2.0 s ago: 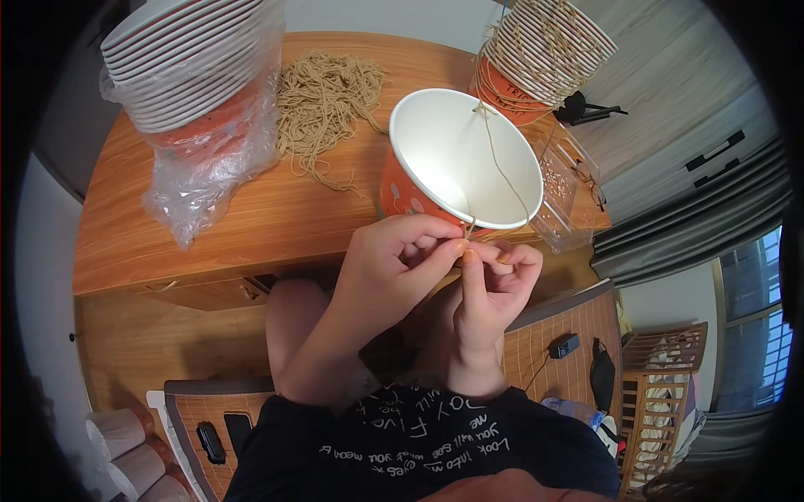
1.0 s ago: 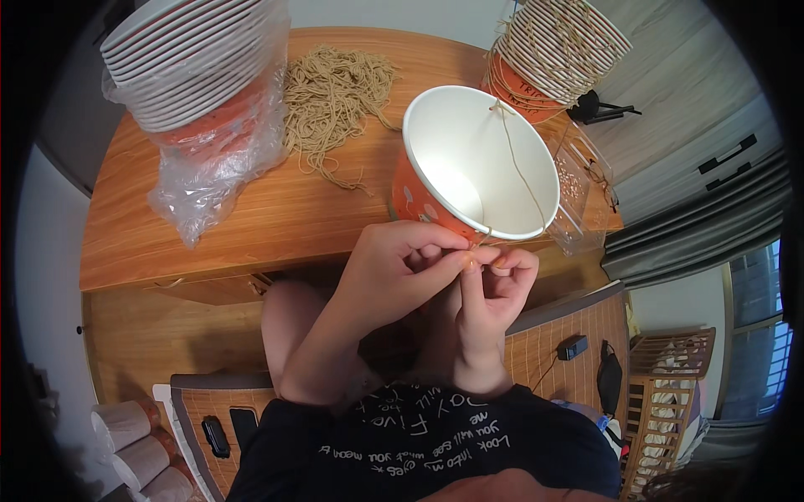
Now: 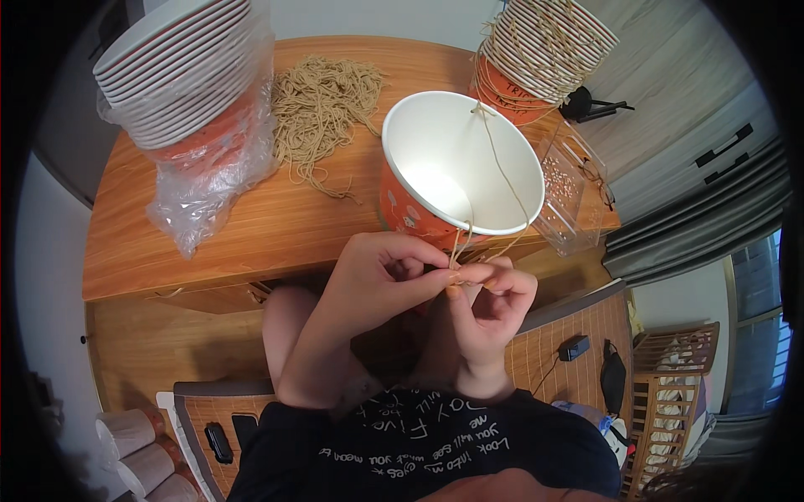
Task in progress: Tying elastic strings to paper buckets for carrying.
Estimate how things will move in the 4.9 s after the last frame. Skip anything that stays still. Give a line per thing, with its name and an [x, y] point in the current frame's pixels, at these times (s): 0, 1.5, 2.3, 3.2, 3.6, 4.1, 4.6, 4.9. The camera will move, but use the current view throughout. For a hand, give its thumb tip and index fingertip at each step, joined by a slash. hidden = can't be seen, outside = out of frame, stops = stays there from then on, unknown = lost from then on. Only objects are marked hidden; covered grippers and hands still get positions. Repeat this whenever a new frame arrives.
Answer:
orange paper bucket: [461, 168] [550, 111] outside [579, 9] stops
orange paper bucket: [153, 30] [153, 30] [153, 30] [153, 30] [168, 23] [177, 19] hidden hidden
tan string: [509, 184] [578, 120] [584, 14] hidden hidden hidden hidden hidden
tan string: [327, 191] [327, 191] [327, 191] [327, 191] [327, 191] [327, 191] [338, 184] [464, 180]
left hand: [446, 277]/[449, 269] [463, 189]/[483, 174] outside [494, 47]/outside [131, 66]/[134, 71] [145, 59]/[137, 70] unknown
right hand: [443, 287]/[489, 282] [500, 247]/[524, 220] [608, 62]/[629, 50] [604, 120]/[623, 103] [442, 168]/[443, 159] [347, 183]/[351, 176] [365, 180]/[370, 175] [502, 214]/[509, 204]

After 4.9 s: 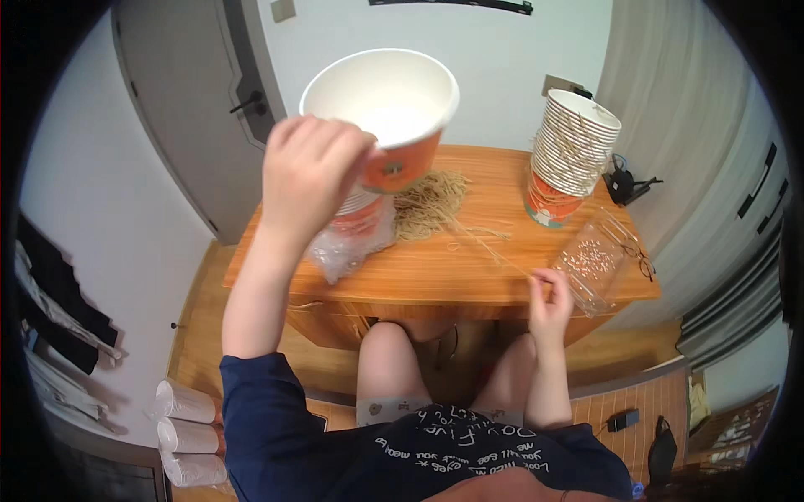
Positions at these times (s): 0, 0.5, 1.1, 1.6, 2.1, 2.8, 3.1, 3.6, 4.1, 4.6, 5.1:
orange paper bucket: [383, 118] [487, 237] [479, 255] [479, 255] [477, 253] [485, 255] [486, 252] [485, 258] stops
tan string: [490, 252] [609, 349] [550, 373] [486, 325] [428, 281] [442, 274] [438, 268] [443, 284] [459, 310] [447, 316] [455, 301]
left hand: [372, 150]/[362, 145] [477, 286]/[482, 279] [546, 374]/[563, 332] [490, 340]/[493, 330] [434, 298]/[430, 301] [450, 290]/[447, 294] [454, 287]/[451, 291] [454, 296]/[464, 298] [462, 302]/[475, 299] stops
right hand: [531, 279]/[534, 272] [692, 397]/[700, 400] [556, 384]/[564, 375] [491, 338]/[495, 330] [452, 290]/[459, 272] [477, 265]/[474, 245] [466, 276]/[454, 258] [458, 307]/[457, 295] [459, 324]/[479, 318] [448, 333]/[456, 327] [463, 317]/[480, 322]

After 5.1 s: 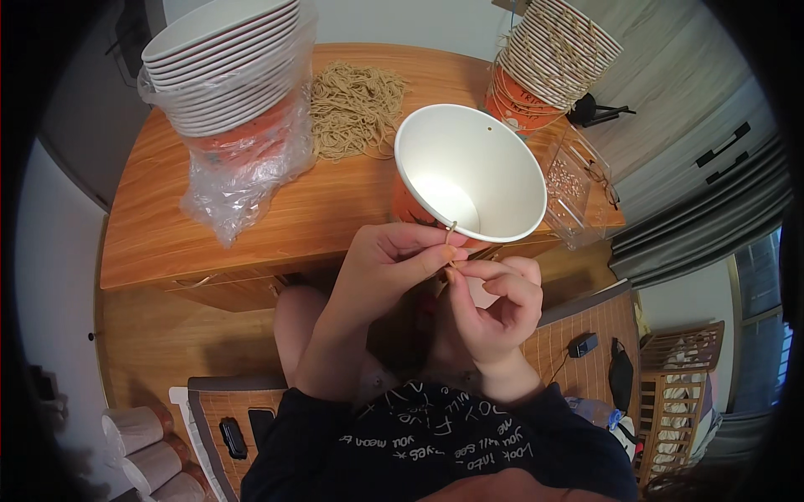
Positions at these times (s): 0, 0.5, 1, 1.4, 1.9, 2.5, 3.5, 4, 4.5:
tan string: [448, 256] [448, 241] [449, 234] [446, 230] [441, 230] [445, 236] [449, 242] [447, 241] [456, 240]
left hand: [443, 253]/[456, 240] [439, 262]/[450, 248] [433, 244]/[433, 229] [433, 239]/[428, 228] [432, 241]/[430, 227] [431, 244]/[429, 232] [439, 245]/[435, 234] stops
right hand: [445, 271]/[483, 282] [454, 262]/[485, 271] [462, 238]/[477, 248] [456, 241]/[476, 239] [449, 240]/[482, 234] [449, 244]/[504, 249] [457, 243]/[511, 252] [453, 246]/[504, 252] [465, 245]/[512, 257]

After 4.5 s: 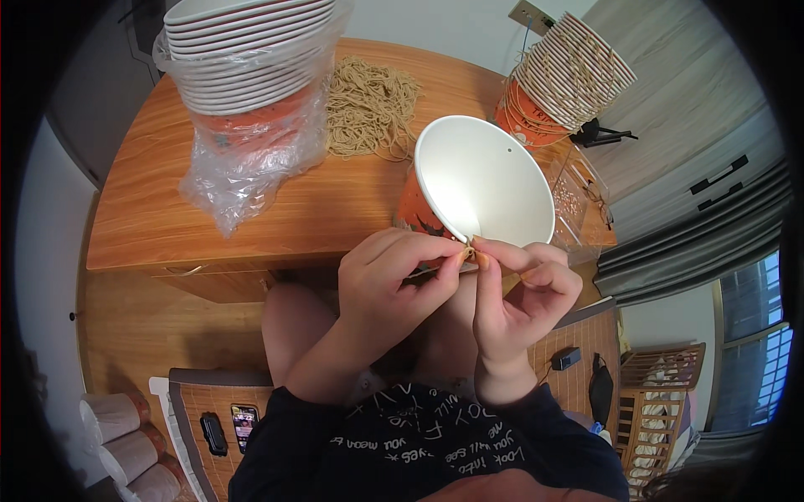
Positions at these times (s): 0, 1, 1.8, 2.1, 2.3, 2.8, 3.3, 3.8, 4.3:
tan string: [470, 251] [479, 267] [482, 260] [480, 255] [477, 255] [473, 257] [471, 253] [474, 260] [469, 261]
left hand: [454, 259]/[451, 249] [456, 269]/[453, 258] [466, 260]/[473, 253] [460, 259]/[469, 247] [461, 260]/[468, 249] [456, 266]/[459, 264] [465, 253]/[469, 252] stops
right hand: [477, 256]/[524, 271] [489, 270]/[529, 293] [473, 272]/[515, 286] [467, 271]/[508, 277] [463, 269]/[500, 273] [468, 272]/[500, 266] [466, 275]/[502, 266] [456, 275]/[502, 282] [455, 275]/[506, 280]

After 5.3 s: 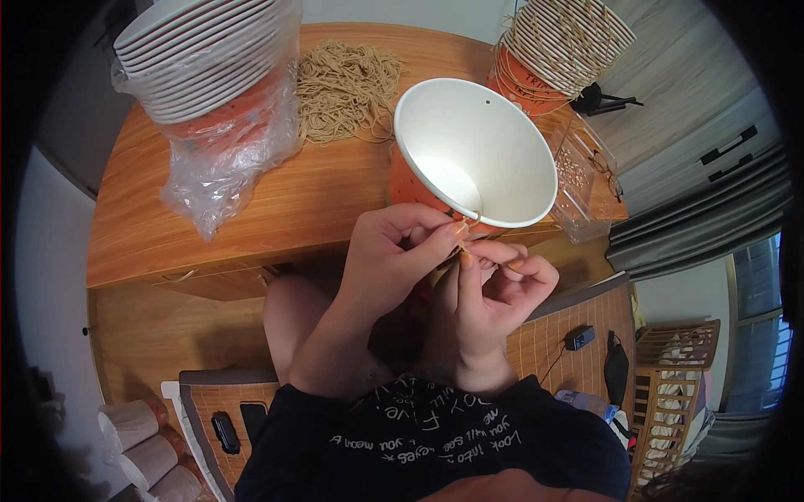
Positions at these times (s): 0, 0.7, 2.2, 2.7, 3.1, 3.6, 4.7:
orange paper bucket: [472, 158] [477, 162] [476, 156] [486, 165] [492, 263] [473, 176] [449, 162]
tan string: [462, 243] [458, 248] [461, 280] [585, 288] [520, 231] [519, 179] [508, 205]
left hand: [454, 227]/[457, 230] [449, 227]/[454, 231] [422, 219]/[408, 194] [470, 250]/[412, 134] [402, 332]/[434, 174] [418, 263]/[424, 266] [415, 251]/[432, 275]
right hand: [457, 255]/[512, 263] [456, 260]/[508, 265] [439, 315]/[473, 318] [627, 327]/[644, 316] [589, 262]/[597, 253] [544, 234]/[545, 222] [496, 277]/[501, 273]

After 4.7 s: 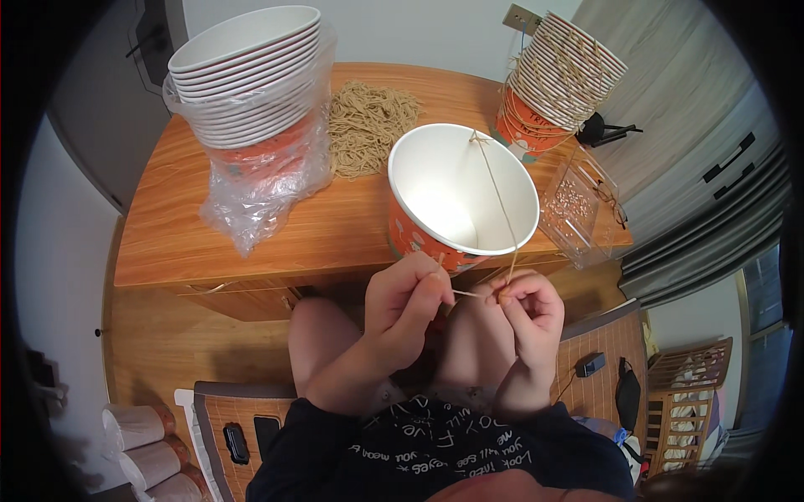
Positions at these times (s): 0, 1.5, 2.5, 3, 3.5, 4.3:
tan string: [510, 232] [518, 214] [497, 187] [520, 212] [519, 213] [526, 222]
left hand: [430, 270]/[444, 291] [452, 278]/[441, 291] [461, 272]/[453, 270] [448, 256]/[470, 258] [455, 262]/[472, 260] [443, 263]/[455, 260]
right hand: [502, 298]/[506, 294] [517, 271]/[532, 262] [483, 253]/[471, 226] [457, 307]/[459, 304] [449, 292]/[477, 280] [482, 299]/[498, 288]

